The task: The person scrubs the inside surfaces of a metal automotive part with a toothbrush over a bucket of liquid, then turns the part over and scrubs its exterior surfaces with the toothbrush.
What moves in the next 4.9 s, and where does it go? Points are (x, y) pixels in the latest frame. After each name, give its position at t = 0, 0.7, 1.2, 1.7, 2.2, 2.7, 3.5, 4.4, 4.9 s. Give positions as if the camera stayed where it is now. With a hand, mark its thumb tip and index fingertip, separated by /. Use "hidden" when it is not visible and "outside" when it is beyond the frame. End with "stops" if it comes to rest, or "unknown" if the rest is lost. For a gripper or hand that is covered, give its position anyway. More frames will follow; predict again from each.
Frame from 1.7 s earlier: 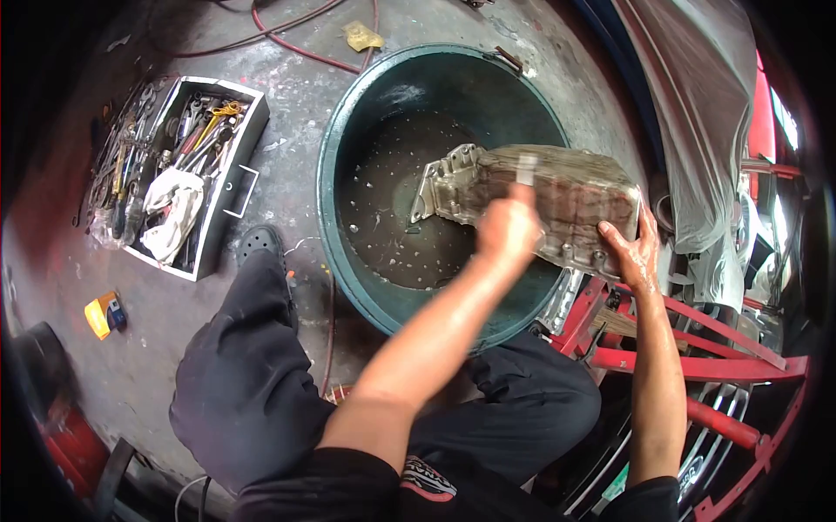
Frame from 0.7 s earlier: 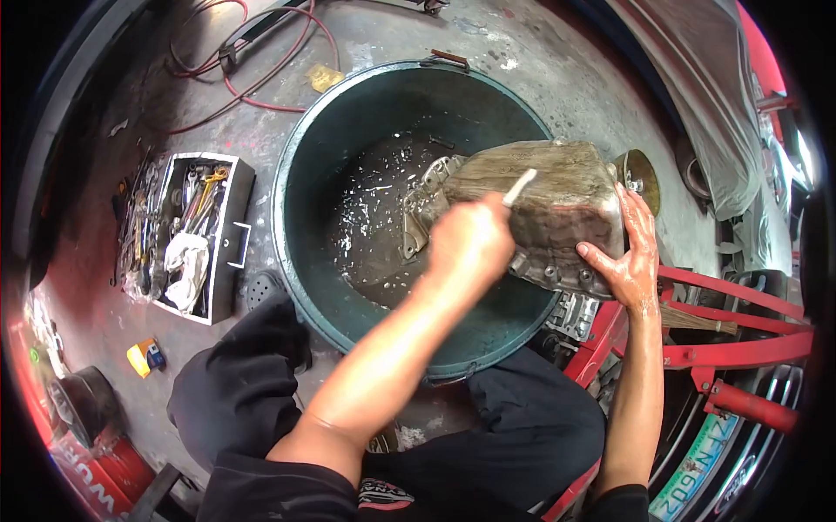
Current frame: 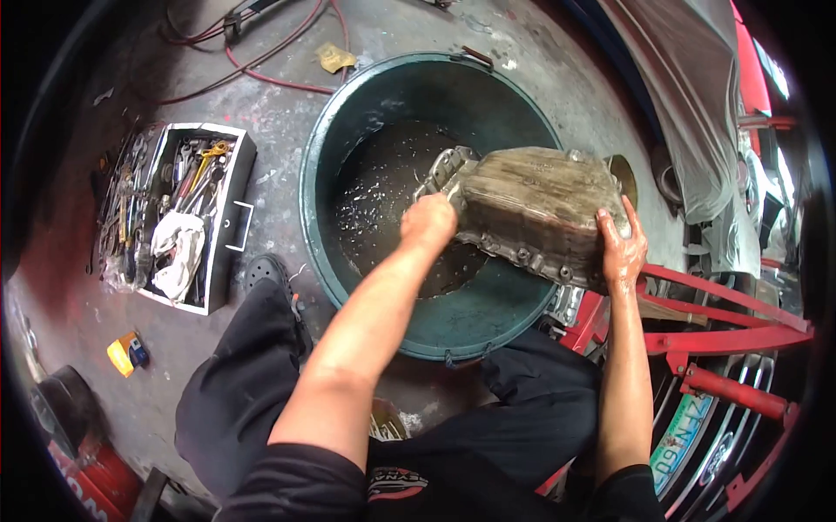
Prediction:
blue and white toothbrush: (440, 198) (538, 212) (476, 196) (472, 211) (559, 249) (578, 232) (578, 203) (521, 180) (518, 190)
left hand: (446, 205)/(443, 214) (538, 223)/(517, 232) (471, 210)/(467, 210) (471, 220)/(461, 227) (546, 270)/(533, 261) (565, 247)/(552, 238) (573, 217)/(563, 208) (512, 187)/(499, 193) (377, 196)/(380, 203)
right hand: (601, 214)/(624, 201) (617, 223)/(616, 197) (608, 224)/(608, 198) (601, 218)/(601, 204) (602, 213)/(601, 203) (615, 211)/(613, 194) (612, 216)/(613, 193) (602, 225)/(621, 193) (596, 226)/(618, 194)

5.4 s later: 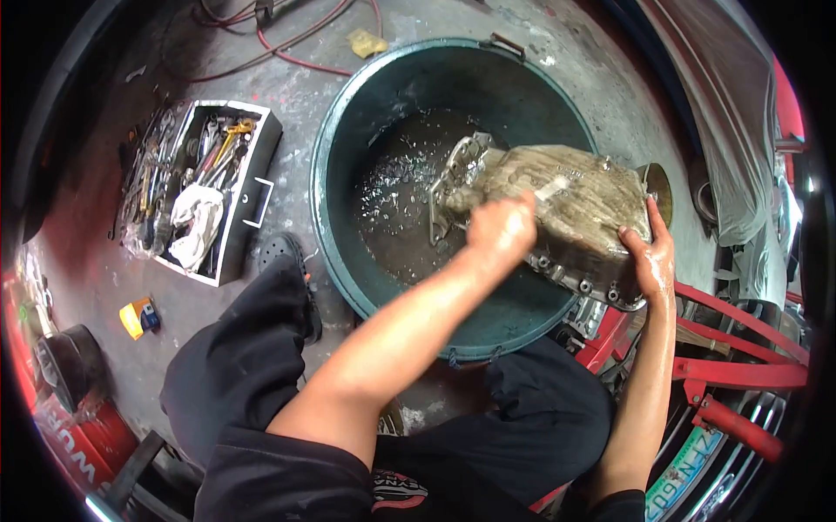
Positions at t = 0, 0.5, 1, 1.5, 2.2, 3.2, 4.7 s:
blue and white toothbrush: (538, 197) (469, 177) (525, 231) (516, 219) (457, 208) (456, 172) hidden
left hand: (521, 210)/(514, 208) (500, 195)/(493, 196) (514, 244)/(503, 249) (510, 231)/(502, 240) (457, 224)/(456, 229) (443, 184)/(439, 184) unknown
right hand: (626, 231)/(650, 198) (624, 231)/(647, 199) (623, 226)/(645, 196) (624, 222)/(647, 199) (624, 213)/(646, 190) (627, 208)/(649, 185) unknown

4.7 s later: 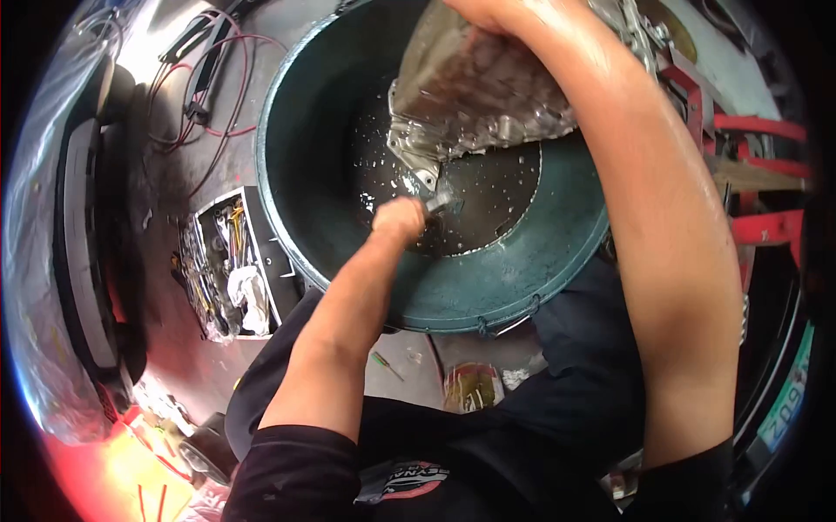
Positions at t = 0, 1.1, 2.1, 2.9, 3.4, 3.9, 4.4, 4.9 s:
metal oil pan: hidden (440, 86) (440, 83) (444, 85) (428, 83) (434, 72) (435, 63) (433, 72)
blue and white toothbrush: hidden (467, 152) (445, 141) (416, 138) (427, 137) (388, 120) (417, 131) (359, 123)

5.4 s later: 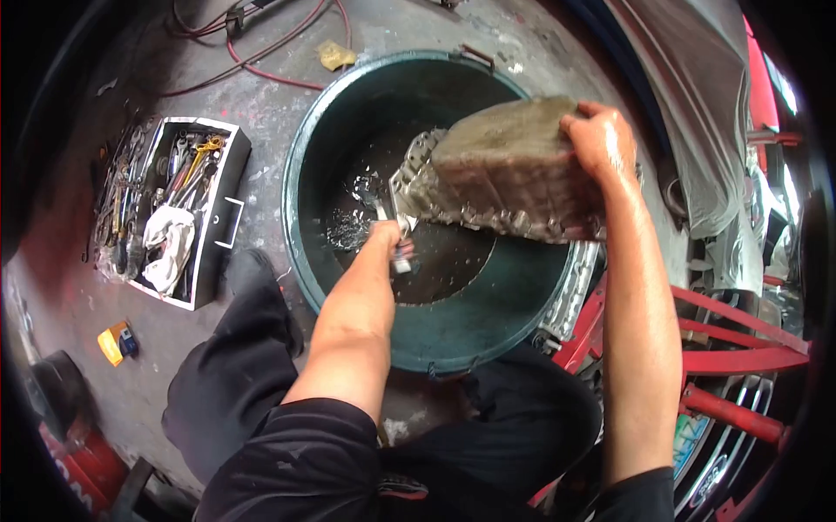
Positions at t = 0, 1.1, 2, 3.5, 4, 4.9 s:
metal oil pan: (512, 172) (499, 176) (490, 165) (502, 173) (505, 172) (499, 178)
blue and white toothbrush: (392, 241) (487, 243) (495, 226) (432, 230) (363, 178) (424, 197)
left hand: (384, 217)/(388, 219) (485, 248)/(487, 264) (486, 229)/(510, 244) (427, 233)/(441, 248) (371, 185)/(372, 197) (426, 204)/(426, 210)
right hand: (567, 119)/(584, 105) (562, 112)/(576, 97) (547, 92)/(558, 78) (565, 106)/(575, 92) (565, 108)/(575, 99) (580, 122)/(588, 113)

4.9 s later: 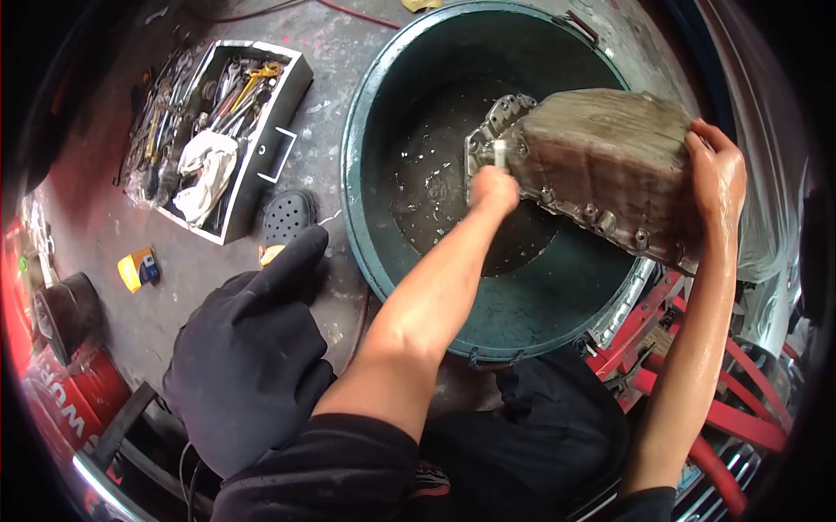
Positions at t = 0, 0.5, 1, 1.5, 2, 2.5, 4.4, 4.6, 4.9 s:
metal oil pan: (594, 167) (601, 184) (598, 184) (604, 186) (622, 190) (654, 212) hidden (654, 246) (664, 241)
blue and white toothbrush: (500, 164) (496, 163) (492, 163) (508, 126) (527, 118) (481, 170) hidden (457, 195) (418, 167)
left hand: (502, 173)/(499, 178) (503, 182)/(494, 173) (508, 182)/(505, 195) (495, 149)/(493, 150) (517, 133)/(509, 131) (472, 184)/(467, 169) unknown
right hand: (694, 136)/(699, 128) (710, 179)/(711, 168) (707, 193)/(708, 179) (706, 196)/(706, 182) (708, 196)/(709, 182) (712, 203)/(712, 192) unknown

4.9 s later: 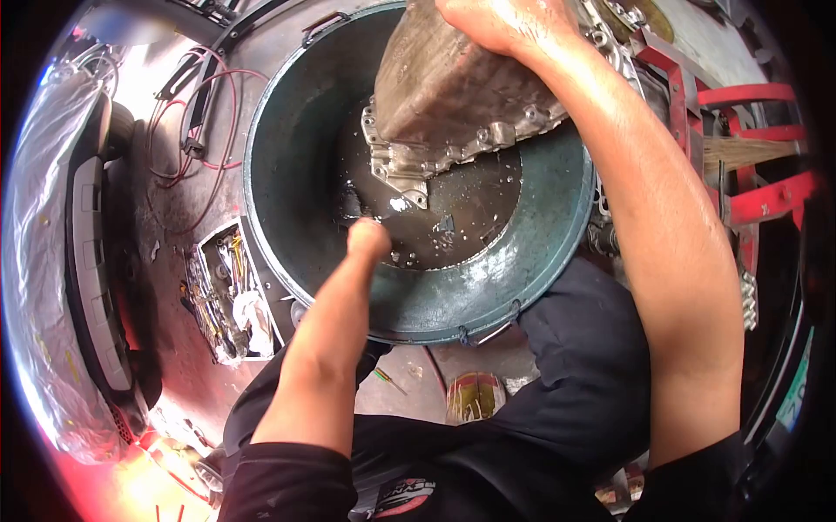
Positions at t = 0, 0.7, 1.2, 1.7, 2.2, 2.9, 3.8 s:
metal oil pan: (457, 91) (461, 92) (445, 84) (402, 104) (376, 125) (305, 134) (407, 98)
blue and white toothbrush: (359, 215) (395, 156) (373, 170) (336, 185) (267, 169) (265, 168) (337, 112)
left hand: (374, 229)/(366, 233) (381, 173)/(382, 167) (362, 182)/(362, 179) (327, 206)/(331, 205) (267, 189)/(264, 185) (265, 184)/(259, 179) (340, 152)/(341, 129)
right hand: outside outside outside (434, 15)/outside (411, 18)/outside (382, 257)/(383, 257) (441, 72)/(431, 33)

